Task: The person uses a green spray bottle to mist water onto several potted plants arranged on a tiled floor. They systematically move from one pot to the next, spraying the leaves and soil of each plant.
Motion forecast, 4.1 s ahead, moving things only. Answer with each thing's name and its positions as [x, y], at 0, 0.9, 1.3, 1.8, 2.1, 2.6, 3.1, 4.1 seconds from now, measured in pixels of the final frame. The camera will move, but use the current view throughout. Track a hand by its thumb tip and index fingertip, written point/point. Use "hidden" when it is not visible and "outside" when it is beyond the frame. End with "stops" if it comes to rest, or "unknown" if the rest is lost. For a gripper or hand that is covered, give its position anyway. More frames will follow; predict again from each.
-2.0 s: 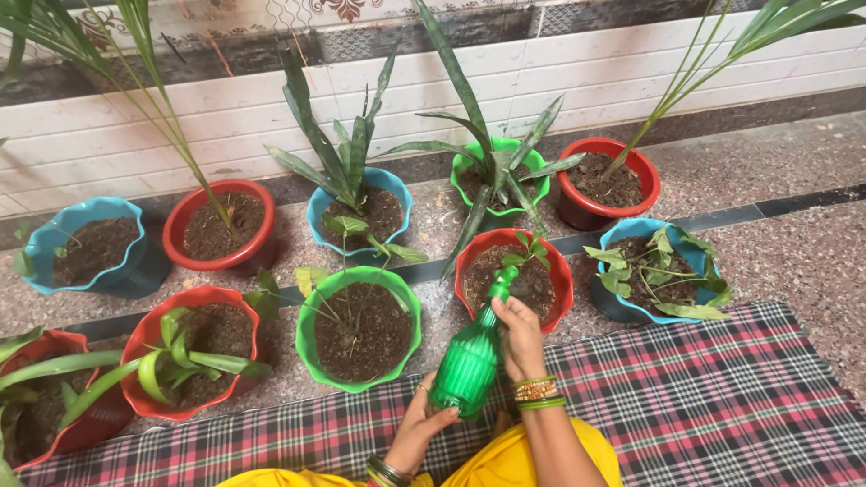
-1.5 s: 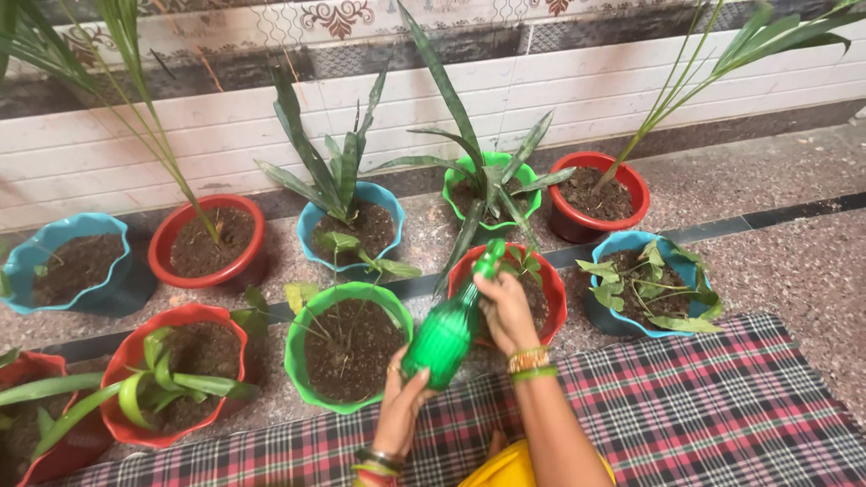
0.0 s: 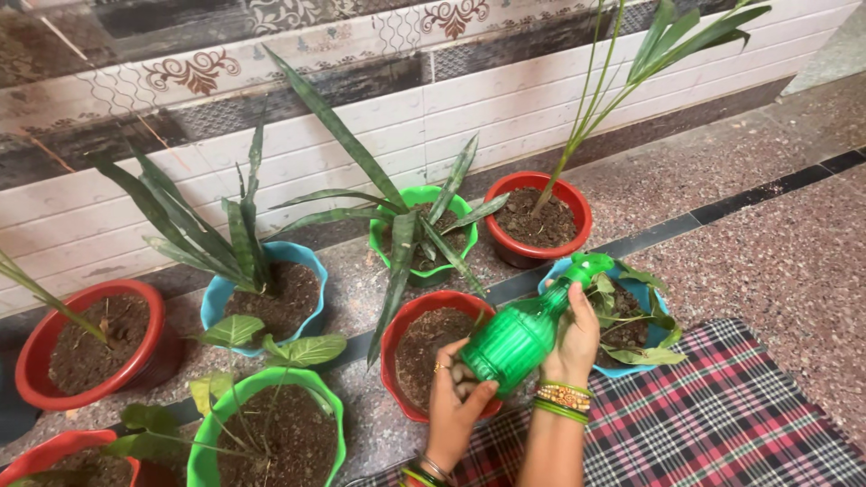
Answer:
green spray bottle: [522, 335] [531, 352] [523, 416] [417, 464] outside outside outside outside
left hand: [494, 382]/[470, 341] [485, 385]/[461, 341] [475, 455]/[457, 413] outside/[369, 480] outside outside outside outside
right hand: [579, 285]/[565, 278] [597, 323]/[587, 315] [579, 374]/[576, 376] [454, 403]/[453, 407] [417, 442]/[418, 437] [349, 467]/[349, 455] outside outside

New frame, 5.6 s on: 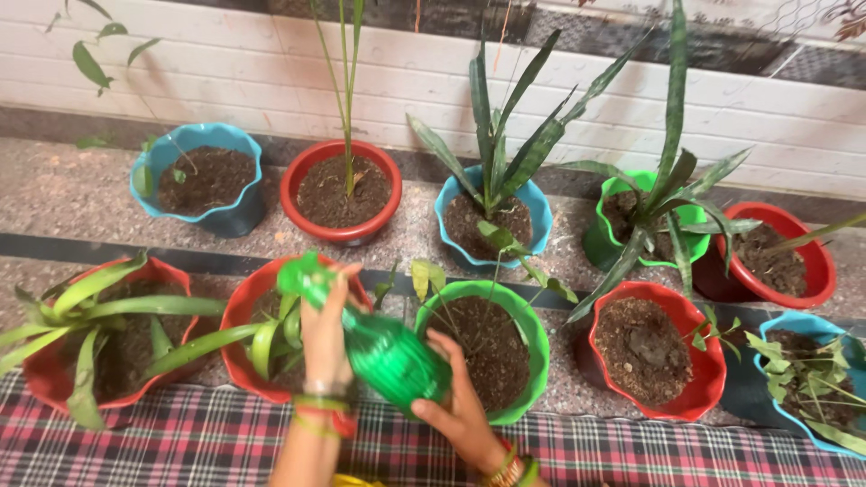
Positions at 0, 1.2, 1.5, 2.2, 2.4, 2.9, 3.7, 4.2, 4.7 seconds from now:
green spray bottle: [382, 350] [417, 267] [469, 275] [508, 300] [520, 299] [556, 292] [667, 291] [660, 293] [638, 311]
left hand: [338, 280]/[336, 268] [416, 199]/[413, 206] [481, 206]/[472, 212] [516, 228]/[505, 238] [525, 226]/[510, 229] [567, 228]/[542, 233] [669, 228]/[667, 232] [670, 227]/[664, 231] [670, 254]/[651, 259]
right hand: [414, 405]/[430, 337] [433, 312]/[449, 279] [489, 325]/[502, 295] [538, 361]/[548, 325] [553, 354]/[559, 319] [607, 345]/[601, 318] [717, 334]/[736, 311] [700, 335]/[722, 313] [685, 361]/[677, 331]

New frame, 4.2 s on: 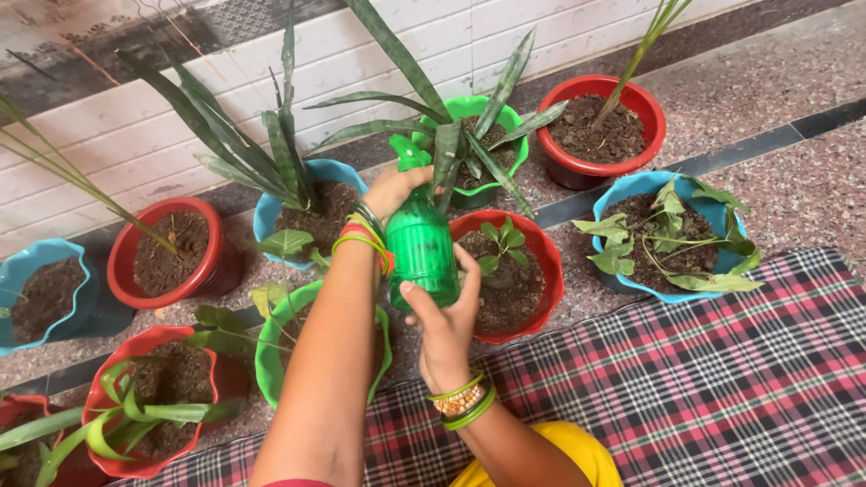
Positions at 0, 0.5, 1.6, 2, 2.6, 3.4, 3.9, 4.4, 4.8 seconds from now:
green spray bottle: [419, 243] [395, 273] [429, 371] [433, 370] [333, 474] outside outside [322, 475] [318, 470]
left hand: [433, 168]/[440, 171] [428, 198]/[428, 206] [478, 314]/[473, 302] [483, 314]/[458, 299] [333, 375]/[336, 373] [290, 398]/[292, 380] [285, 403]/[288, 399] [308, 403]/[300, 403] [308, 412]/[303, 418]
right hand: [407, 285]/[448, 247] [393, 319]/[417, 281] [429, 399]/[422, 371] [429, 401]/[419, 378] outside/[329, 471] outside outside/[311, 481] outside/[314, 452] outside/[318, 452]

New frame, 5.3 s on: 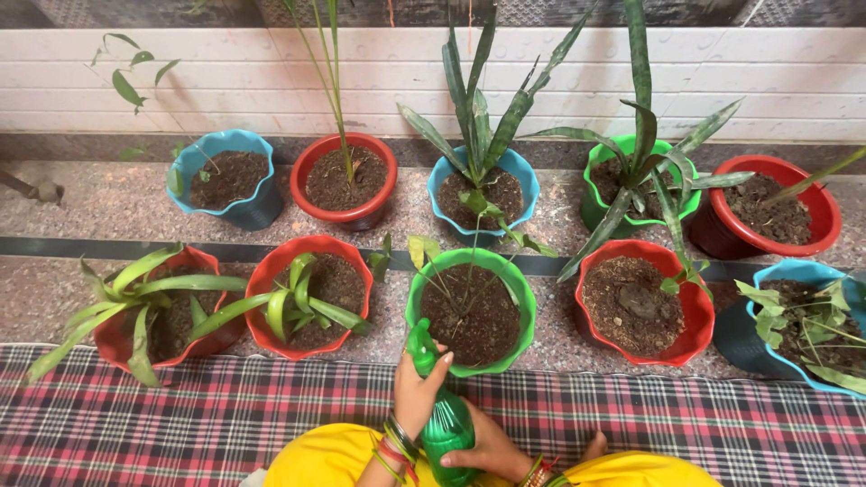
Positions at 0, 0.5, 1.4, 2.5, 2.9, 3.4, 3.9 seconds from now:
green spray bottle: [444, 421] [386, 406] [383, 391] [378, 390] [373, 385] [385, 332] [348, 253]
left hand: [446, 358]/[435, 349] [336, 348]/[337, 349] [327, 344]/[334, 346] [371, 347]/[368, 327] [307, 334]/[342, 308] [381, 345]/[399, 316] [335, 317]/[312, 285]
right hand: [443, 462]/[440, 402] [415, 452]/[418, 385] [412, 426]/[418, 368] [353, 420]/[373, 327] [351, 367]/[351, 337] [346, 278]/[346, 261] [356, 187]/[351, 192]

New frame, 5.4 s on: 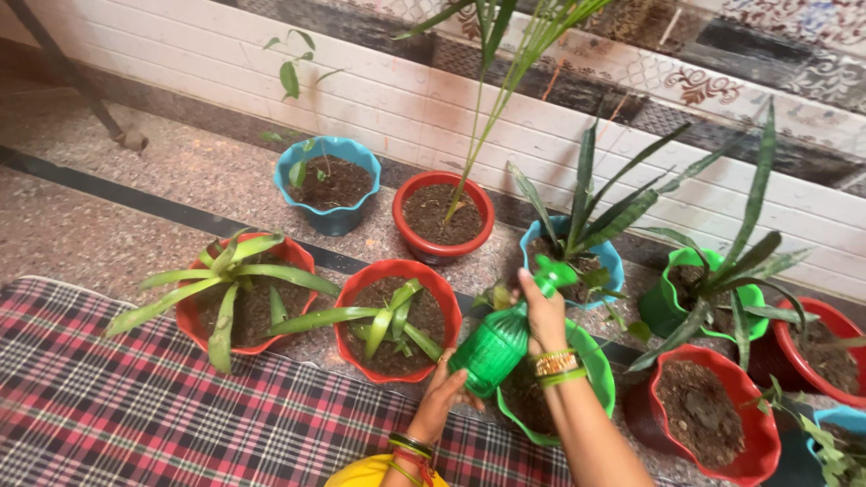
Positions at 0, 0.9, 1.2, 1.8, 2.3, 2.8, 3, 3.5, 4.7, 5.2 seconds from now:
green spray bottle: [501, 338] [530, 360] [536, 393] outside outside outside outside outside [650, 468] [676, 416]
left hand: [462, 369]/[456, 347] [486, 387]/[485, 353] [491, 430]/[499, 394] outside outside outside outside outside [585, 453]/[580, 459] [627, 443]/[615, 439]
right hand: [523, 273]/[521, 284] [575, 309]/[569, 316] [578, 331]/[572, 335] [584, 456]/[576, 459] [609, 465]/[603, 454] [588, 460]/[583, 461] [586, 457]/[583, 458] [610, 447]/[602, 449] [738, 456]/[725, 455] [748, 378]/[725, 366]

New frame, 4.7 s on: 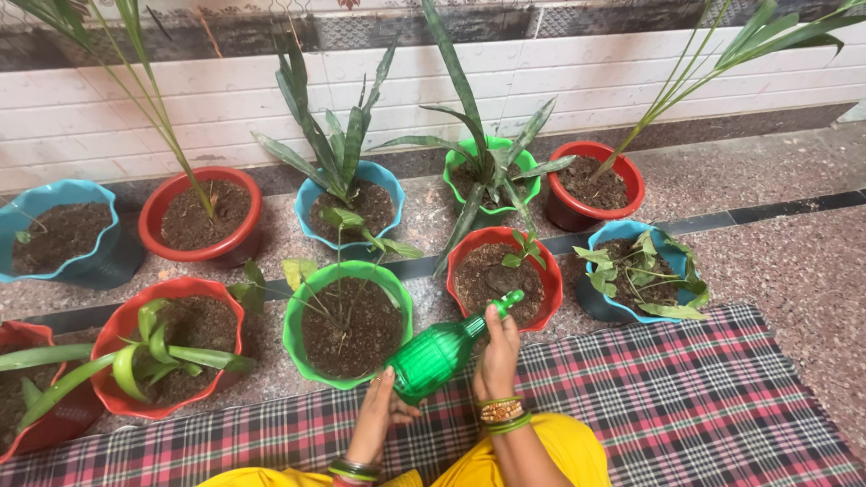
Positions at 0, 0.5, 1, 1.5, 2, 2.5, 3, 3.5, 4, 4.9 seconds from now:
green spray bottle: [442, 352] [445, 299] [464, 260] [464, 261] [462, 264] [469, 259] [589, 264] [583, 265] [587, 265] [573, 321]
left hand: [387, 369]/[403, 372] [413, 342]/[417, 341] [445, 309]/[418, 278] [444, 306]/[422, 272] [446, 306]/[424, 273] [448, 308]/[426, 268] [548, 294]/[540, 274] [515, 277]/[526, 275] [514, 273]/[528, 262] [526, 326]/[516, 307]
right hand: [494, 307]/[488, 310] [481, 239]/[468, 236] [512, 217]/[496, 213] [509, 220]/[497, 215] [508, 220]/[496, 217] [514, 214]/[506, 207] [646, 224]/[624, 222] [637, 229]/[618, 224] [656, 236]/[640, 231] [618, 296]/[613, 292]

